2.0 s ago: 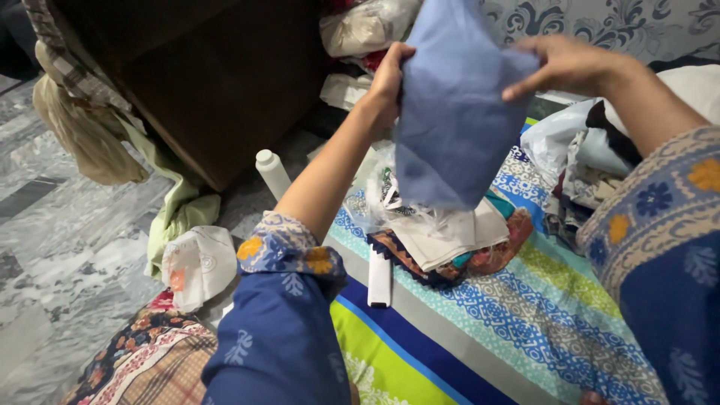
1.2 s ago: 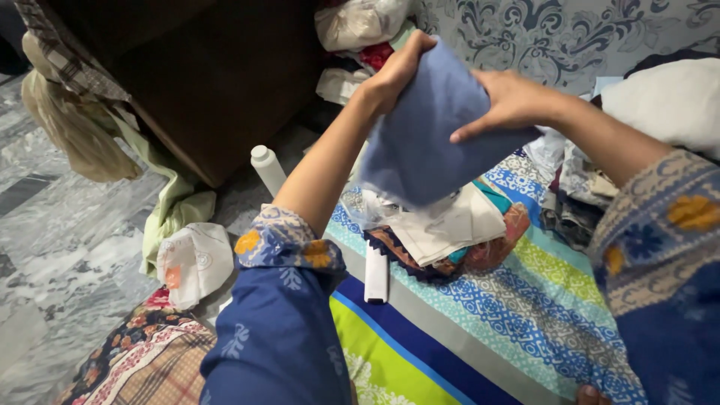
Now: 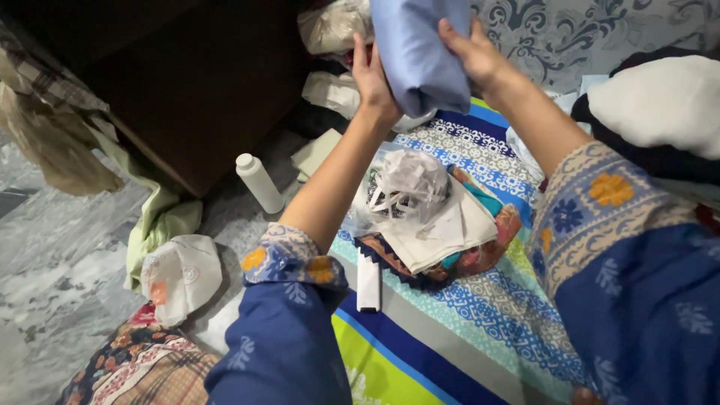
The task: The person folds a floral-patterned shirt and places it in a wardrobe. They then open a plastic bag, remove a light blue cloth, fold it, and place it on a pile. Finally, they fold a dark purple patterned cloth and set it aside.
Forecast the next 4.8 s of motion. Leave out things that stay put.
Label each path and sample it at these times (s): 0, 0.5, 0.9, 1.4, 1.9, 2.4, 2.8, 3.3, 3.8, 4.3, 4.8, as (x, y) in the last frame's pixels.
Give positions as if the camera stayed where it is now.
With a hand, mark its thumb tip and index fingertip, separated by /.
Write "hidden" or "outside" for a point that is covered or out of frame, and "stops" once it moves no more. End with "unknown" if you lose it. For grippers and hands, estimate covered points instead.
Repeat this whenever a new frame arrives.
light blue cloth: (422, 51) (430, 61) (443, 55) (466, 67) (475, 40) (455, 70) (457, 82) (466, 105) (450, 130) (451, 137) (463, 136)
white plastic bag: (526, 144) (526, 144) (526, 144) (526, 144) (526, 144) (526, 144) (526, 144) (526, 144) (526, 144) (526, 144) (500, 94)
left hand: (356, 34)/(404, 21) (381, 32)/(434, 32) (406, 22)/(416, 19) (456, 117)/(456, 99) (421, 42)/(441, 55) (435, 71)/(416, 73) (444, 93)/(414, 96) (445, 103)/(432, 111) (446, 156)/(441, 113) (446, 163)/(442, 123) (456, 155)/(459, 114)
right hand: (445, 20)/(450, 12) (450, 32)/(425, 38) (453, 60)/(440, 73) (478, 48)/(465, 53) (518, 7)/(542, 12) (510, 39)/(501, 45) (481, 73)/(488, 74) (484, 112)/(501, 113) (449, 158)/(458, 123) (460, 154)/(458, 129) (526, 149)/(529, 136)

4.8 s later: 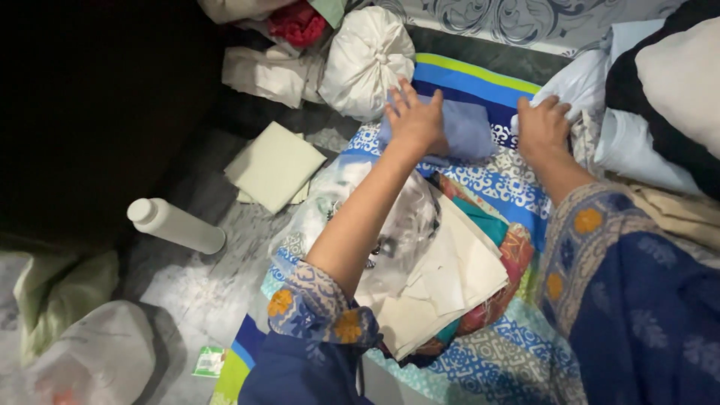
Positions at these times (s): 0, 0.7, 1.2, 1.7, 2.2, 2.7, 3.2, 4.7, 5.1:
light blue cloth: (450, 128) (443, 179) stops
white plastic bag: (571, 90) (501, 7) (460, 155) (450, 202) (487, 247) (488, 215) (479, 190) (445, 215) (449, 169)
dark purple patterned cloth: hidden hidden hidden hidden hidden (485, 227) (462, 221) outside outside
left hand: (440, 150)/(437, 89) (446, 112)/(398, 24) (451, 53)/(434, 39) (495, 68)/(523, 44) (426, 296)/(455, 201) (401, 321)/(413, 219) (434, 274)/(452, 255) (373, 141)/(337, 158) (363, 78)/(361, 116)
right hand: (528, 123)/(530, 104) outside (554, 32)/(547, 31) (531, 117)/(523, 106) (508, 216)/(488, 201) (498, 261)/(471, 232) (471, 227)/(454, 215) outside outside

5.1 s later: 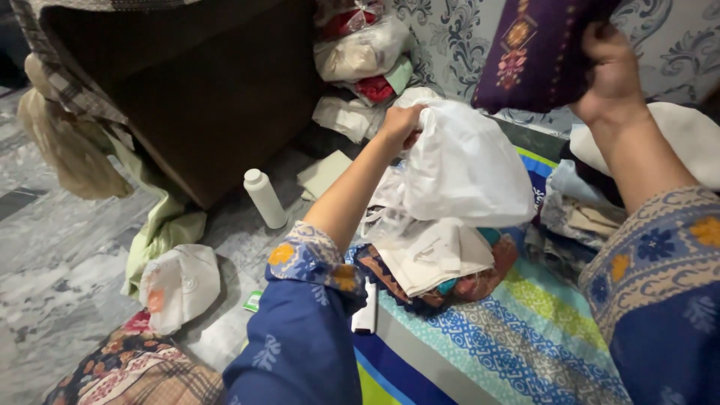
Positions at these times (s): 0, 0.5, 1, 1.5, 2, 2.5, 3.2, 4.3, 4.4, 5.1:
white plastic bag: (467, 166) (255, 55) (252, 125) (249, 184) (271, 217) stops
dark purple patterned cloth: (538, 51) (522, 58) (545, 59) (530, 55) (487, 35) (436, 56) (425, 203) (419, 205) (420, 208) (432, 217)
left hand: (426, 104)/(420, 125) (359, 14)/(302, 4) unknown
right hand: (585, 18)/(569, 3) (557, 32)/(546, 21) (578, 43)/(564, 32) (554, 49)/(544, 42) (472, 88)/(463, 42) (496, 69)/(495, 46) (495, 206)/(502, 197) (458, 211)/(479, 191) (461, 209)/(486, 189) (467, 198)/(470, 190)

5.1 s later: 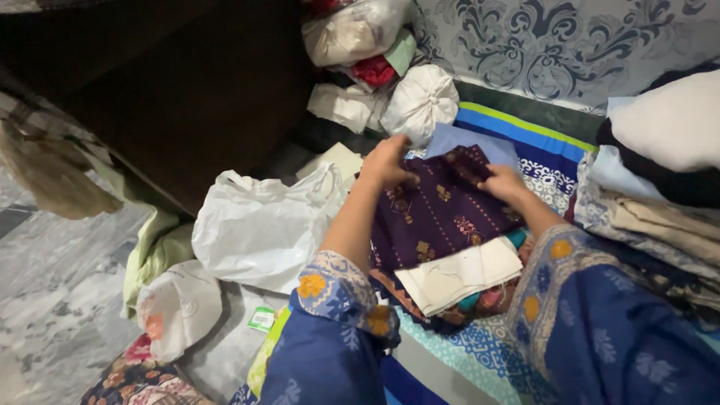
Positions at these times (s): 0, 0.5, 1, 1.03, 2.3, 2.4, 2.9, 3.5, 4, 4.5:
dark purple patterned cloth: (441, 209) (451, 208) (464, 252) (465, 255) (467, 235) (466, 237) (466, 245) (468, 247) stops
left hand: (414, 181)/(407, 144) (449, 265)/(453, 244) (450, 340)/(457, 333) (447, 329)/(453, 325) (391, 233)/(394, 232) (392, 235)/(390, 234) (414, 245)/(397, 241) (424, 245)/(415, 240) (407, 250)/(401, 247) (394, 233)/(406, 213)
right hand: (480, 185)/(482, 174) (551, 197)/(554, 198) (565, 280)/(542, 281) (558, 276)/(538, 277) (440, 276)/(438, 273) (443, 273)/(439, 273) (423, 279)/(434, 272) (441, 283)/(452, 270) (469, 247)/(464, 255) (444, 270)/(446, 270)

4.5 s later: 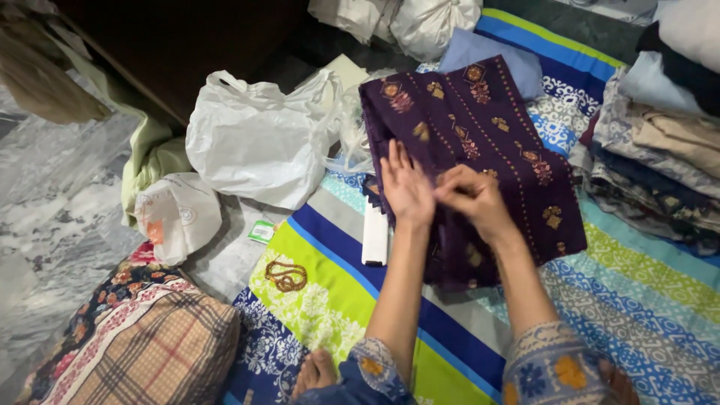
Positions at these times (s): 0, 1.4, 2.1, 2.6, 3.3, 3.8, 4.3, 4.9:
left hand: (386, 157)/(400, 135) (365, 204)/(393, 191) (372, 202)/(390, 192) (373, 201)/(390, 190) (360, 194)/(403, 170) (360, 190)/(407, 173) (362, 190)/(405, 179) (365, 189)/(405, 183)
right hand: (439, 196)/(441, 196) (375, 223)/(376, 195) (375, 218)/(375, 191) (374, 219)/(376, 192) (374, 217)/(396, 176) (374, 217)/(404, 175) (375, 216)/(394, 173) (377, 216)/(401, 171)

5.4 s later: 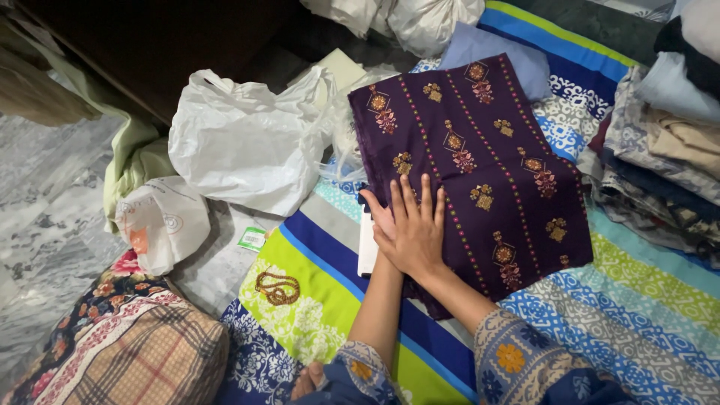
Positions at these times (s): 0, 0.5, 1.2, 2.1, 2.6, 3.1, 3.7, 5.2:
left hand: (361, 193)/(403, 186) (361, 192)/(405, 180) (363, 191)/(403, 181) (363, 190)/(400, 182) (363, 189)/(400, 182) (363, 187)/(399, 181) (363, 187)/(399, 183) (392, 200)/(395, 194)

